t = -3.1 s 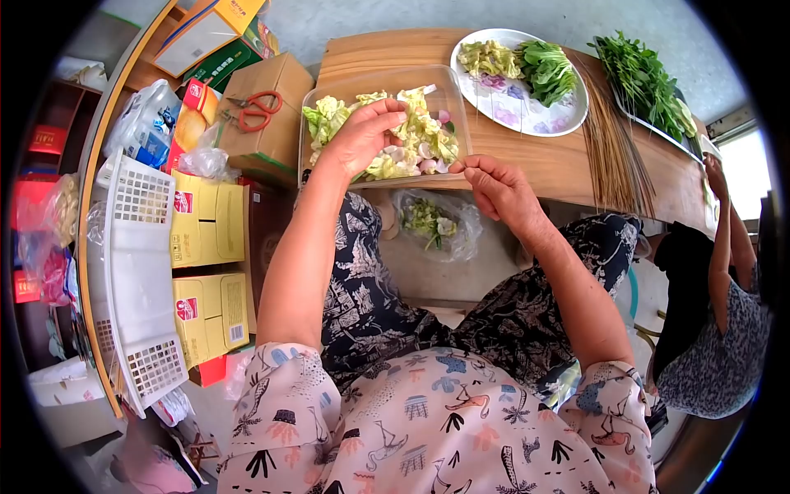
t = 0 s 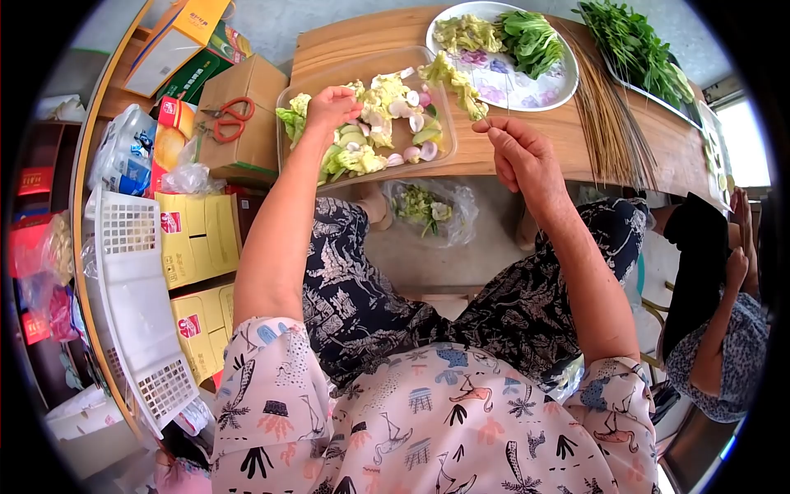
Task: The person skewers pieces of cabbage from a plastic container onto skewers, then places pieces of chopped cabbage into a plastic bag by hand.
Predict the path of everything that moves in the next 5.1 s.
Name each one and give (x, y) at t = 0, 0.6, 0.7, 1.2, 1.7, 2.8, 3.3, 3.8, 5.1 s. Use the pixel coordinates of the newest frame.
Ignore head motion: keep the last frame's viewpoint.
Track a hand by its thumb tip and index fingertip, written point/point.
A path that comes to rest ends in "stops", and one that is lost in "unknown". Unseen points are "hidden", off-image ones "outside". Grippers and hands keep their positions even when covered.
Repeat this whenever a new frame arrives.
thin skewer with cabbage: hidden (462, 101) (461, 101) (462, 102) (460, 102) (433, 123) (432, 122) (432, 123) (427, 130)
pale green cabbage leaf piece: hidden hidden hidden (364, 162) (347, 92) (365, 83) (368, 85) (368, 85) (371, 92)
left hand: (356, 99)/(354, 96) (364, 167)/(359, 151) (365, 159)/(364, 143) (358, 167)/(369, 155) (351, 98)/(348, 83) (351, 76)/(363, 70) (355, 77)/(366, 70) (355, 79)/(368, 70) (361, 84)/(374, 78)

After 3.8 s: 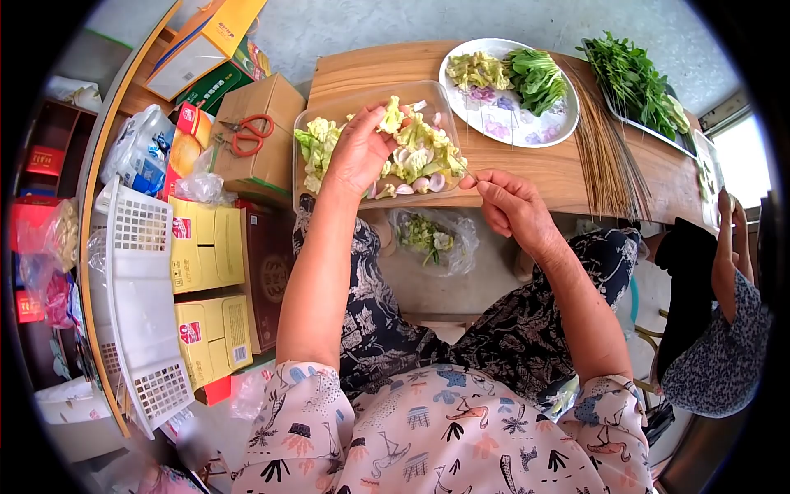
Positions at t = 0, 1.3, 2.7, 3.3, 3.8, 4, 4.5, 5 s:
thin skewer with cabbage: (448, 157) (444, 163) (443, 161) (441, 166) (440, 166) (438, 163) (452, 148) (470, 96)
pale green cabbage leaf piece: (391, 117) (394, 124) (404, 128) (410, 134) (410, 134) (410, 128) hidden hidden
left hand: (380, 110)/(392, 103) (385, 116)/(397, 111) (410, 126)/(413, 115) (418, 137)/(424, 130) (421, 140)/(426, 133) (413, 132)/(416, 128) (383, 118)/(383, 114) (382, 120)/(385, 113)
right hand: (483, 184)/(465, 190) (485, 191)/(469, 197) (476, 184)/(458, 189) (479, 191)/(474, 191) (475, 192)/(466, 195) (473, 192)/(466, 196) (484, 179)/(476, 182) (488, 118)/(478, 123)

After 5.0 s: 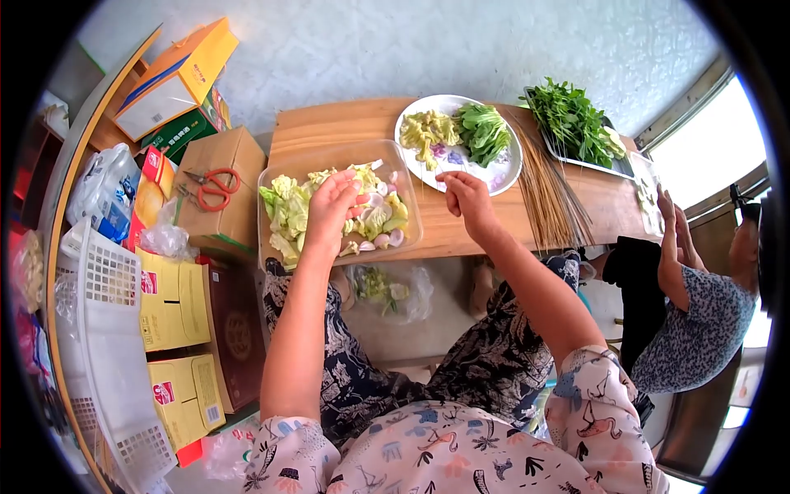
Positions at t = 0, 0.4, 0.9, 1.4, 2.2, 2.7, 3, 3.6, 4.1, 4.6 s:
thin skewer with cabbage: (427, 156) (413, 131) stops
left hand: (355, 183)/(355, 175) (363, 181)/(364, 174) (386, 189)/(386, 179) (380, 190)/(383, 180) (338, 203)/(339, 196) (353, 212)/(355, 202) (349, 216)/(352, 206) (356, 223)/(356, 213) (361, 228)/(363, 216) (361, 231)/(360, 220)
right hand: (447, 178)/(437, 182) (421, 138)/(415, 135) (410, 142)/(407, 146) (416, 148)/(423, 140) unknown

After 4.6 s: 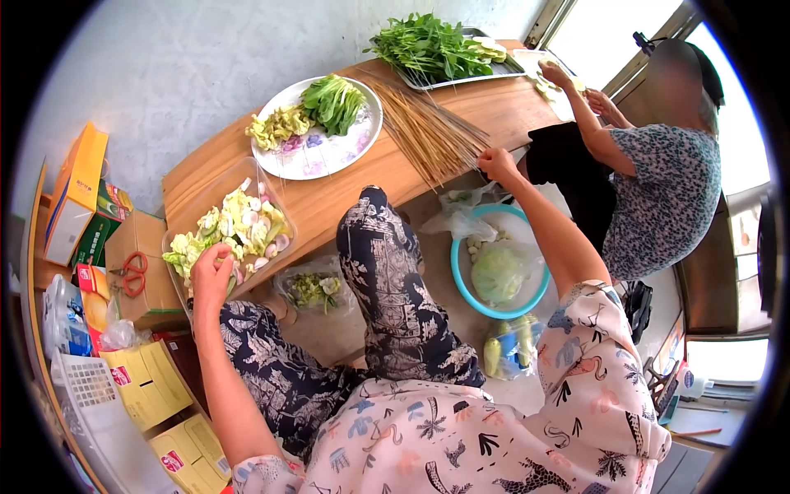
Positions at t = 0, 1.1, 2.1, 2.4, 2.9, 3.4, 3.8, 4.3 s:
thin skewer: (454, 143) (403, 243) (287, 302) (314, 284) (319, 265) (320, 268) (322, 267) (311, 265)
small pale cabbage piece: hidden hidden hidden hidden hidden hidden (237, 242) (228, 222)
left hand: (229, 258)/(227, 248) (224, 244)/(230, 236) (223, 254)/(234, 248) (191, 232)/(198, 226) (213, 250)/(215, 248) (247, 266)/(251, 257) (238, 251)/(238, 242) (225, 224)/(225, 216)
right hand: (479, 162)/(481, 164) (424, 261)/(423, 259) (267, 287)/(270, 291) (275, 253)/(274, 260) (284, 230)/(282, 237) (286, 237)/(286, 245) (289, 236)/(289, 244) (275, 237)/(276, 244)

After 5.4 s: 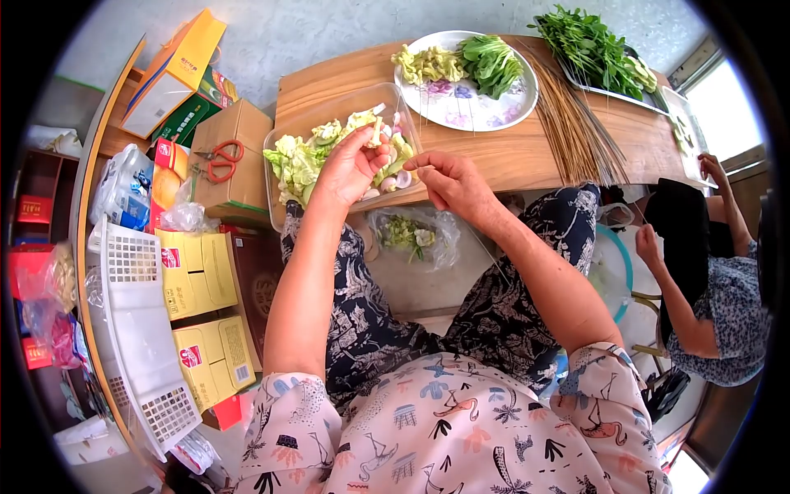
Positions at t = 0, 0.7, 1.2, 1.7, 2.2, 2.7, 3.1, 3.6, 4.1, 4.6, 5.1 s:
thin skewer: (454, 212) (458, 213) (456, 215) (457, 215) (453, 203) (457, 211) (458, 212) (457, 210) (458, 213) (456, 211) (461, 194)
small pale cabbage piece: (375, 133) (375, 135) (374, 137) (376, 141) (397, 159) (371, 129) (369, 133) (371, 136) (374, 140) (393, 154) (414, 151)
left hand: (369, 130)/(377, 127) (369, 133)/(377, 129) (369, 135)/(378, 130) (371, 138)/(381, 133) (394, 154)/(402, 149) (366, 131)/(373, 125) (362, 129)/(374, 127) (365, 131)/(377, 129) (365, 138)/(375, 134) (382, 149)/(391, 146) (383, 144)/(390, 138)

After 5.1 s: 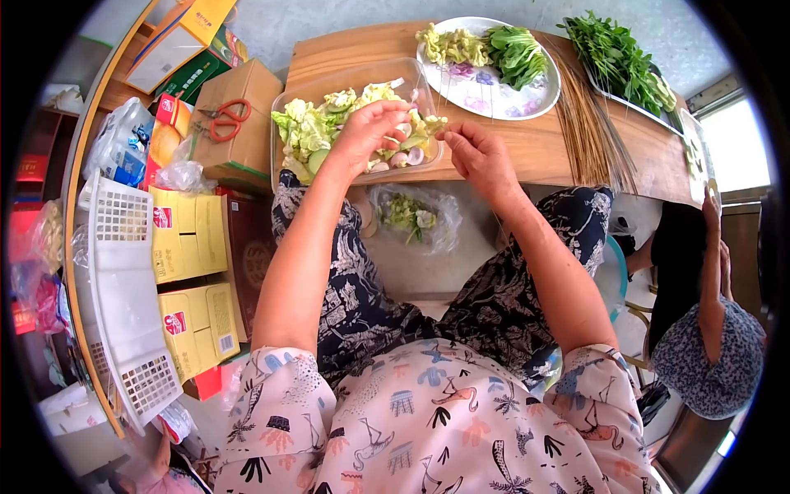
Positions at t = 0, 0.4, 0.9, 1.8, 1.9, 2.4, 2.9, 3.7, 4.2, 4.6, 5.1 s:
small pale cabbage piece: (436, 126) (447, 120) (456, 124) (451, 130) (447, 131) (435, 142) stops
small pale cabbage piece: hidden hidden hidden (391, 129) (400, 120) (400, 115) (399, 113) (398, 122) stops
left hand: (403, 115)/(409, 111) (387, 152)/(396, 151) (394, 156)/(402, 155) (397, 141)/(396, 135) (399, 131)/(400, 123) (393, 111)/(398, 107) (392, 109)/(398, 104) (390, 116)/(397, 112) stops
right hand: (447, 135)/(439, 141) (459, 132)/(453, 140) (468, 136)/(459, 143) (464, 141)/(456, 147) (459, 143)/(452, 148) (449, 152)/(440, 157) (446, 152)/(439, 157) (447, 159)/(440, 162) stops

